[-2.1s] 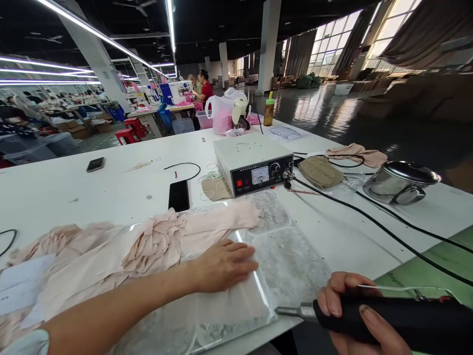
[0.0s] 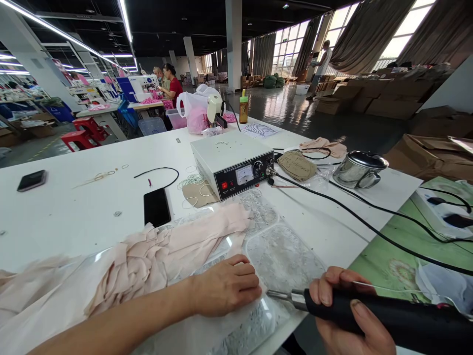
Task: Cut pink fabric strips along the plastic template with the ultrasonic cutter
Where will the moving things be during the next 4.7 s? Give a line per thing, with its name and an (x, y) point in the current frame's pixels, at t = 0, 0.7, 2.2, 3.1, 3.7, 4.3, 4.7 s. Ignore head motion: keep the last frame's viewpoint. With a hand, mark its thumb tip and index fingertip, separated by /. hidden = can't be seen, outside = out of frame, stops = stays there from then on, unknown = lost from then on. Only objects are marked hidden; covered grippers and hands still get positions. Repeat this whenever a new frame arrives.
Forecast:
black handheld ultrasonic cutter: (392, 319) (387, 316) (363, 306) (365, 304) (362, 301) (366, 306) (365, 306)
right hand: (354, 298)/(347, 281) (355, 296)/(346, 283) (351, 293)/(343, 284) (349, 295)/(342, 288) (345, 289)/(338, 284) (344, 291)/(338, 287) (333, 285)/(331, 286)

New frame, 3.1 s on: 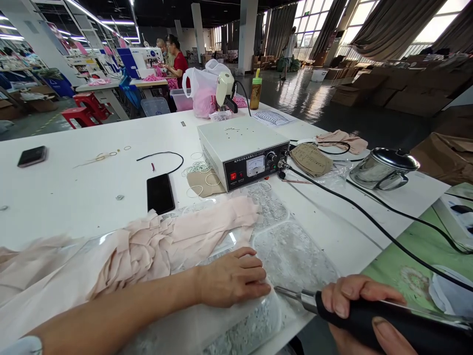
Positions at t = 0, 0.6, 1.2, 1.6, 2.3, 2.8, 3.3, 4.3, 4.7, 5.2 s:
black handheld ultrasonic cutter: (399, 326) (399, 324) (404, 330) (408, 334) (455, 353) (439, 344) (433, 340) (427, 337) (410, 323) (380, 310)
single pale pink fabric piece: (220, 313) (219, 312) (218, 315) (219, 313) (235, 307) (232, 308) (231, 308) (230, 310) (230, 311) (225, 314)
left hand: (263, 288)/(265, 290) (264, 288)/(266, 290) (263, 287)/(264, 291) (264, 287)/(267, 290) (268, 289)/(272, 289) (261, 286)/(265, 282) (257, 287)/(265, 280) (258, 296)/(273, 285) (257, 293)/(272, 286) (259, 298)/(271, 287)
right hand: (380, 314)/(369, 303) (377, 307)/(365, 299) (375, 309)/(367, 302) (364, 303)/(361, 302) (379, 308)/(371, 302) (375, 306)/(367, 299) (373, 306)/(367, 301) (383, 308)/(376, 304) (360, 293)/(357, 290) (345, 291)/(347, 292)

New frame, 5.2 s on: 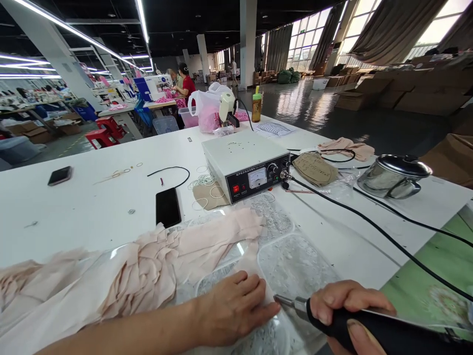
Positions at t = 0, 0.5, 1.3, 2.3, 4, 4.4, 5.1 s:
black handheld ultrasonic cutter: (388, 333) (372, 319) (434, 343) outside (380, 319) (379, 318) outside
single pale pink fabric piece: (231, 333) (232, 335) (239, 322) (235, 319) (230, 326) (230, 325) (234, 333)
left hand: (265, 317)/(278, 305) (262, 317)/(274, 306) (263, 312)/(276, 304) (257, 305)/(268, 298) (255, 308)/(271, 300) (254, 307)/(271, 299) (255, 318)/(270, 309)
right hand: (350, 310)/(353, 312) (346, 303)/(348, 302) (359, 298)/(357, 298) (368, 316)/(367, 315) (350, 298)/(351, 297) (343, 295)/(347, 298) (374, 321)/(375, 321)

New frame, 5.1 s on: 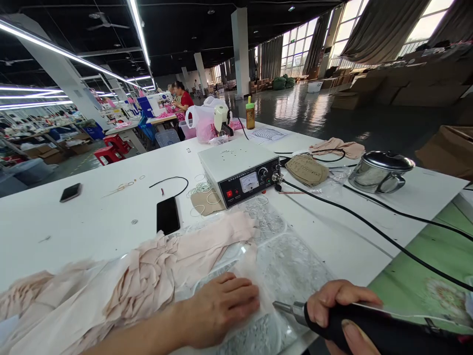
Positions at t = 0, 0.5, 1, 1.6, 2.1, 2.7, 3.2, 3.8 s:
black handheld ultrasonic cutter: (384, 334) (398, 348) (393, 340) (393, 338) (393, 337) (389, 333) (370, 315) (350, 300)
single pale pink fabric piece: (225, 329) (224, 328) (221, 319) (221, 317) (222, 318) (224, 319) stops
left hand: (245, 314)/(260, 306) (250, 287)/(259, 292) (252, 291)/(259, 287) (256, 285)/(255, 290) (255, 283)/(256, 288) (250, 281)/(252, 285) stops
right hand: (341, 306)/(343, 305) (342, 316)/(346, 318) (337, 312)/(342, 311) (341, 311)/(344, 309) (339, 310)/(343, 307) (338, 306)/(341, 304) (334, 296)/(335, 292) (316, 282)/(317, 280)

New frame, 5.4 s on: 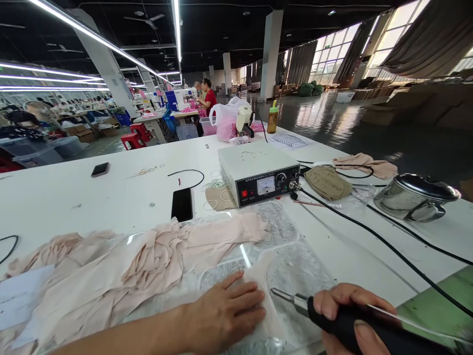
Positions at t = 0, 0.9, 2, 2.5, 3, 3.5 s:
black handheld ultrasonic cutter: (381, 330) (378, 305) (389, 299) (383, 301) (385, 297) (381, 308)
single pale pink fabric piece: (233, 325) (231, 323) (236, 307) (234, 308) (235, 309) (231, 316)
left hand: (255, 327)/(262, 315) (259, 311)/(267, 309) (264, 305)/(268, 294) (264, 306)/(266, 296) stops
right hand: (355, 306)/(357, 301) (330, 275)/(334, 269) (330, 265)/(333, 260) (336, 268)/(338, 263) (334, 264)/(336, 260) (348, 286)/(349, 278)

